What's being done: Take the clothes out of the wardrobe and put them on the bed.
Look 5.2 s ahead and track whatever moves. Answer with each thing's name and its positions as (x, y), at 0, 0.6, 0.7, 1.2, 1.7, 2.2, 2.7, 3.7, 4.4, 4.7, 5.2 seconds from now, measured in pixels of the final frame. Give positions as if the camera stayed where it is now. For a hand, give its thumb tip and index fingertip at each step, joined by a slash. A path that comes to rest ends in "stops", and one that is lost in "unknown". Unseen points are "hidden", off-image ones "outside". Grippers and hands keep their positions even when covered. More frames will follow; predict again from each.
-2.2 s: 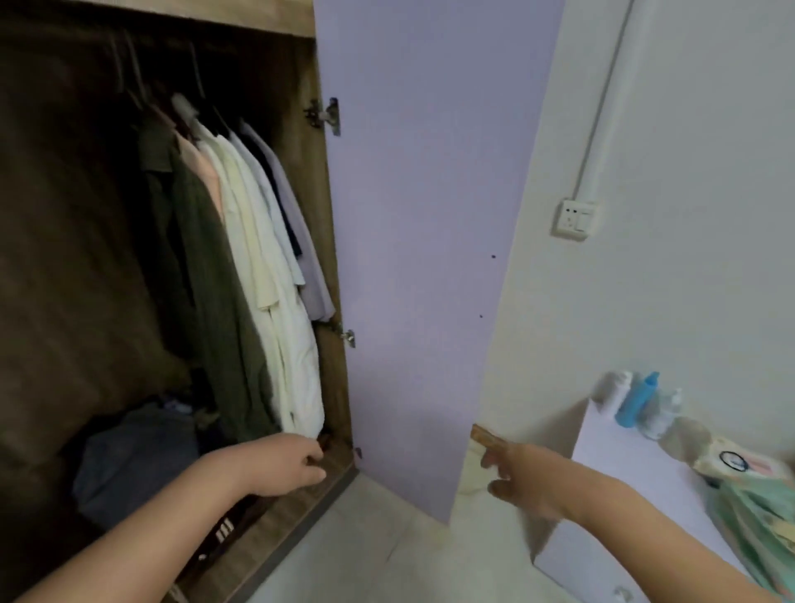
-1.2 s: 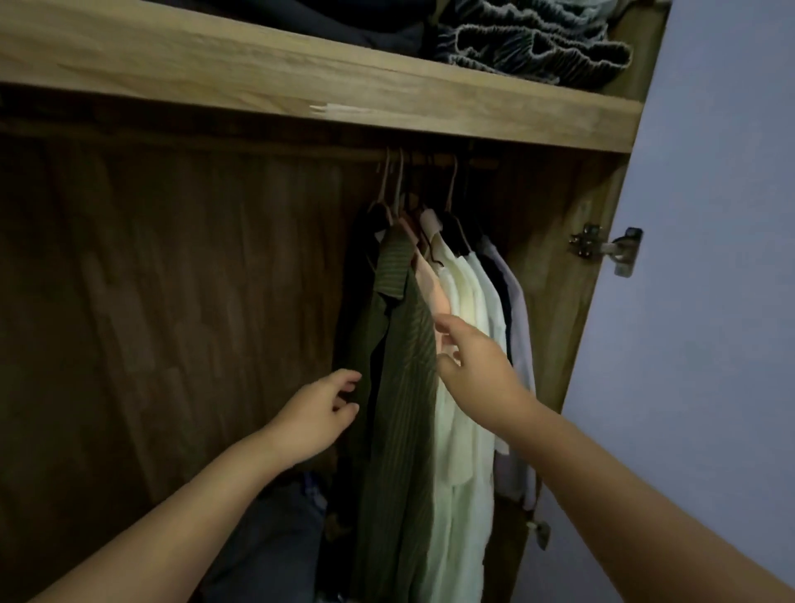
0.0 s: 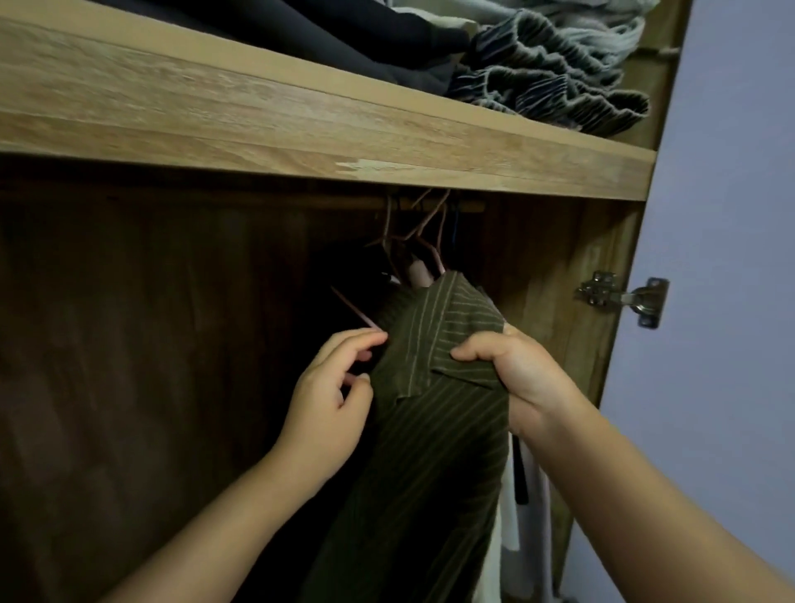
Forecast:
dark green striped shirt on pink hanger: (416, 454) outside outside outside outside hidden hidden hidden hidden hidden hidden
left hand: (365, 371)/(394, 331) (524, 437)/(516, 416) (575, 468)/(565, 471) outside unknown
right hand: (447, 357)/(436, 320) outside outside unknown

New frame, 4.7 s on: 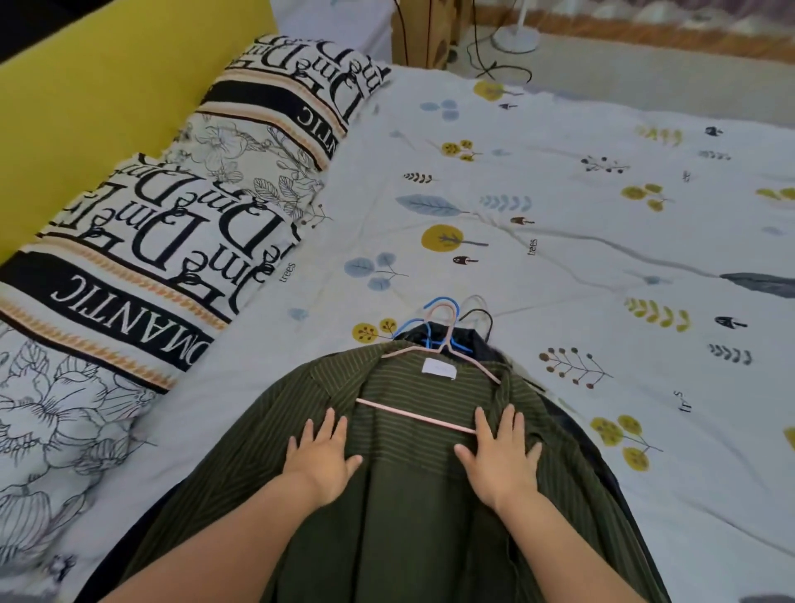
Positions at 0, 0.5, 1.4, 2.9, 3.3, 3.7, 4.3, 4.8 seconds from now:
left hand: (359, 448)/(342, 407) (296, 569)/(304, 521) unknown
right hand: (459, 438)/(482, 403) outside/(430, 543) unknown

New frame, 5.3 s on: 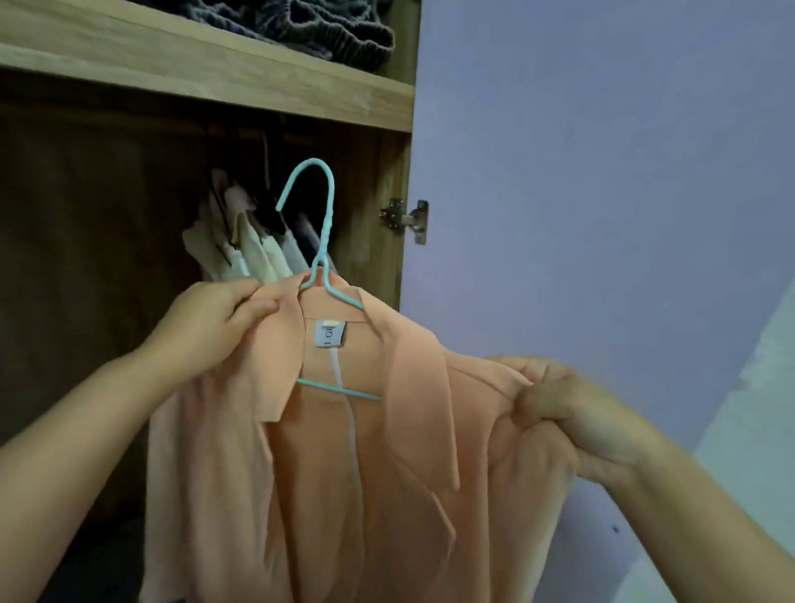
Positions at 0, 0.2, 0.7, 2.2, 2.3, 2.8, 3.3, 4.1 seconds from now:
peach blazer on teal hanger: (354, 460) (414, 497) outside hidden hidden hidden hidden hidden
left hand: (279, 299)/(259, 319) (340, 340)/(303, 370) (584, 450)/(498, 456) unknown
right hand: (522, 440)/(454, 400) (628, 461)/(567, 448) outside unknown

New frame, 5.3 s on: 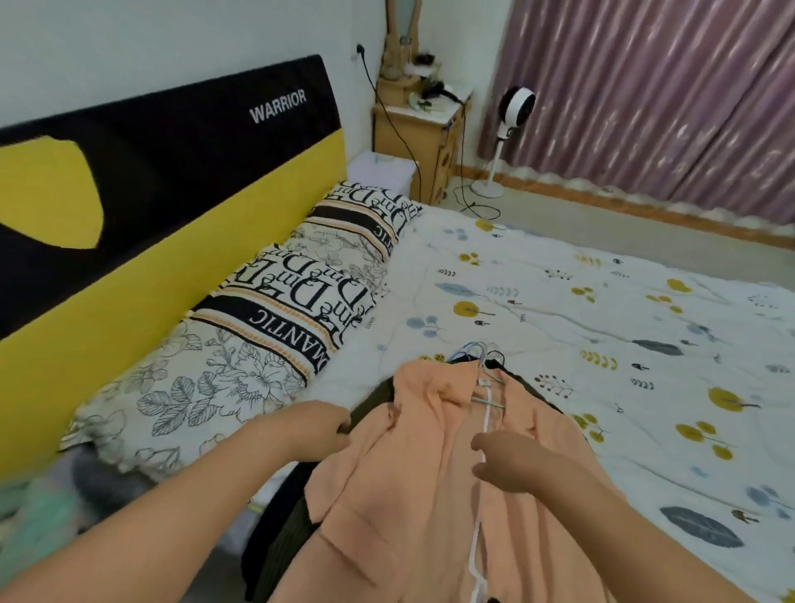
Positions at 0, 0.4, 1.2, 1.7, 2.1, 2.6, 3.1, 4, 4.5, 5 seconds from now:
left hand: (354, 432)/(352, 414) outside/(201, 598) unknown
right hand: (472, 457)/(471, 439) (404, 531)/(396, 490) unknown

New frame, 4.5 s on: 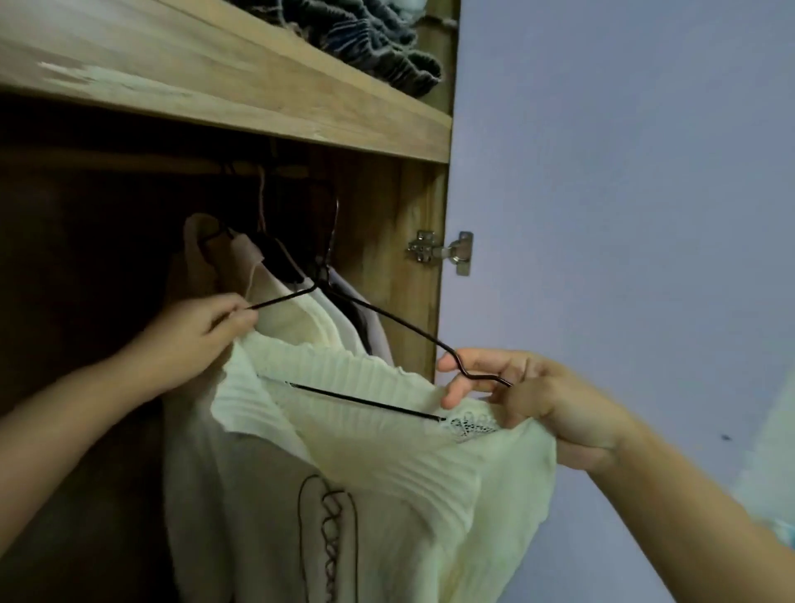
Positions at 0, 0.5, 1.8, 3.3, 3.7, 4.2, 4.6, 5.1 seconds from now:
white lace-up top on black hanger: (360, 497) outside hidden hidden hidden hidden hidden hidden
left hand: (261, 313)/(266, 332) (521, 381)/(512, 425) unknown
right hand: (509, 434)/(437, 393) outside unknown

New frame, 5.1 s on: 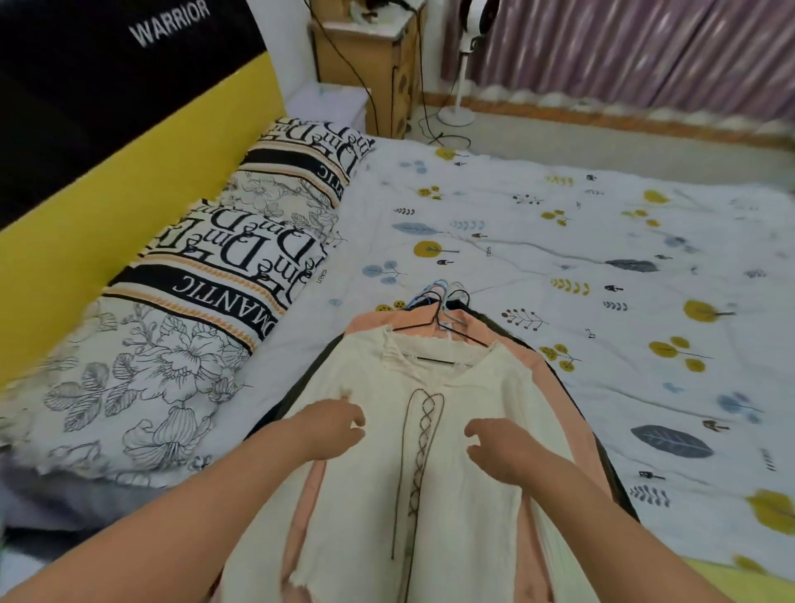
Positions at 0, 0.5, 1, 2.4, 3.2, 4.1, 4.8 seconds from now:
left hand: (365, 425)/(365, 416) (205, 522)/(216, 493) outside unknown
right hand: (469, 439)/(463, 424) (443, 489)/(440, 469) outside unknown

